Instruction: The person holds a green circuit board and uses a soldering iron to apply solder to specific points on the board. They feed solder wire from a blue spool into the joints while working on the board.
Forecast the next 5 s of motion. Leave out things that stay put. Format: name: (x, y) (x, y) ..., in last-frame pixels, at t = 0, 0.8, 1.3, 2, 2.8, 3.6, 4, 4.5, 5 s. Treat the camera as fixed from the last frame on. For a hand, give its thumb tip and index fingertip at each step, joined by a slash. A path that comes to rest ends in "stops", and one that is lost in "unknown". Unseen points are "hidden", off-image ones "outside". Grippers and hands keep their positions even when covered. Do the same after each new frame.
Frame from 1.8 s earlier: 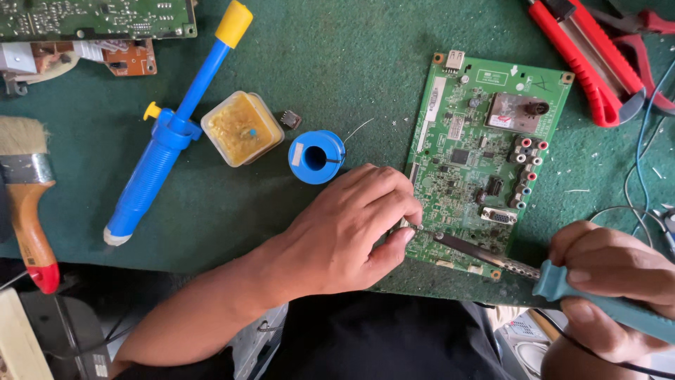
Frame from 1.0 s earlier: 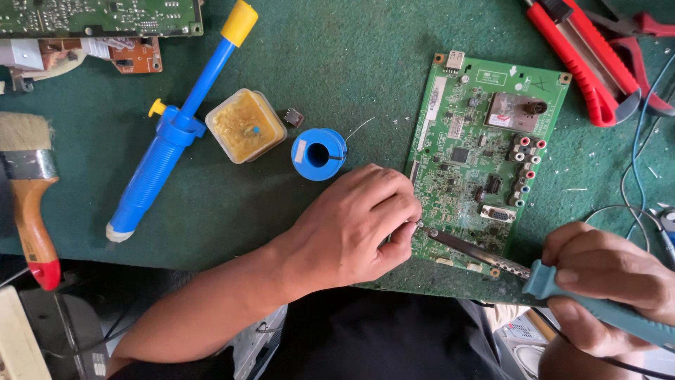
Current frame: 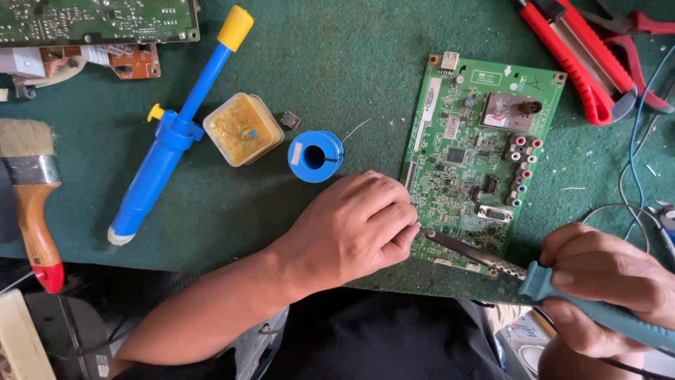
soldering iron with teal handle: (544, 284) (555, 275) (552, 272) (549, 271) (560, 283) (541, 286) (541, 289) stops
left hand: (409, 213)/(403, 223) (407, 227)/(405, 225) (408, 219)/(403, 219) (410, 220)/(407, 222) (405, 223)/(407, 220) (399, 215)/(403, 225) (403, 215)/(406, 222) (407, 225)/(404, 238) (406, 223)/(399, 241)
right hand: (551, 308)/(562, 283) (568, 300)/(577, 271) (566, 298)/(571, 269) (563, 295)/(571, 266) (574, 308)/(580, 281) (549, 308)/(561, 287) stops

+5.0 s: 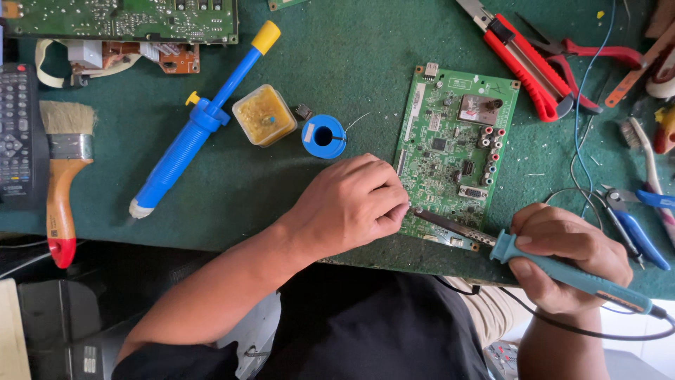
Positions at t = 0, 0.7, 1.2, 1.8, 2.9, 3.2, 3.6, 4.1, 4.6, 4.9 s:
soldering iron with teal handle: (510, 248) (511, 247) (524, 243) (522, 243) (519, 228) (518, 229) (520, 229) (522, 232) (518, 245) (515, 250)
left hand: (397, 192)/(391, 205) (394, 189)/(387, 207) (397, 197)/(394, 197) (395, 180)/(392, 184) (399, 177)/(399, 180) (395, 179)/(400, 183) (397, 184)/(398, 186) (396, 186)/(399, 187) (391, 180)/(389, 184) (386, 185)/(391, 187)
right hand: (518, 260)/(525, 245) (517, 259)/(525, 245) (537, 257)/(545, 240) (537, 263)/(535, 239) (533, 241)/(532, 228) (535, 244)/(531, 225) (536, 245)/(534, 224) (540, 248)/(541, 226) (531, 261)/(537, 240) (523, 268)/(531, 248)

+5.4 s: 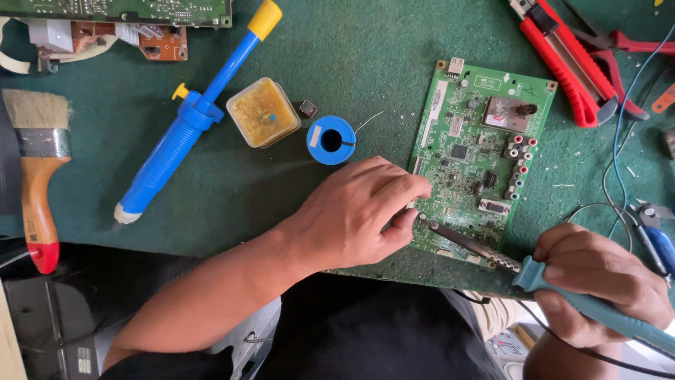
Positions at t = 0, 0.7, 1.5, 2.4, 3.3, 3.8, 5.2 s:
soldering iron with teal handle: (536, 277) (535, 277) (550, 261) (550, 272) (559, 253) (563, 259) (532, 285)
left hand: (405, 203)/(421, 195) (416, 205)/(412, 207) (416, 217)/(416, 208) (421, 208)/(416, 198) (429, 216)/(418, 206) (419, 223)/(418, 208) (408, 215)/(412, 220)
right hand: (542, 299)/(559, 278) (540, 300)/(557, 279) (565, 281)/(575, 259) (570, 295)/(568, 270) (582, 274)/(581, 253) (583, 280)/(589, 255) (542, 304)/(561, 288)

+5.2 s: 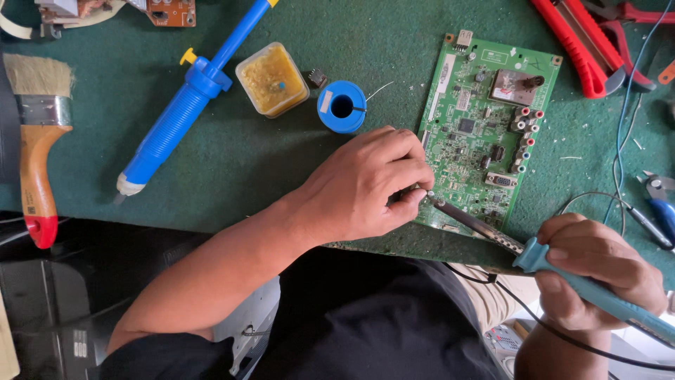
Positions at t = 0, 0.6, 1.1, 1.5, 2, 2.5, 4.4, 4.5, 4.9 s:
soldering iron with teal handle: (538, 259) (537, 260) (576, 231) (562, 219) (562, 237) (559, 233) hidden hidden hidden
left hand: (417, 184)/(421, 188) (422, 183)/(422, 192) (434, 184)/(428, 180) (434, 169)/(426, 173) (421, 169)/(422, 162) (423, 165)/(426, 162) (405, 172)/(405, 185) (404, 179)/(409, 187) (413, 172)/(405, 190)
right hand: (548, 277)/(567, 259) (550, 278)/(566, 261) (597, 247)/(604, 226) (586, 232)/(587, 214) (584, 254)/(576, 232) (583, 248)/(574, 229) unknown

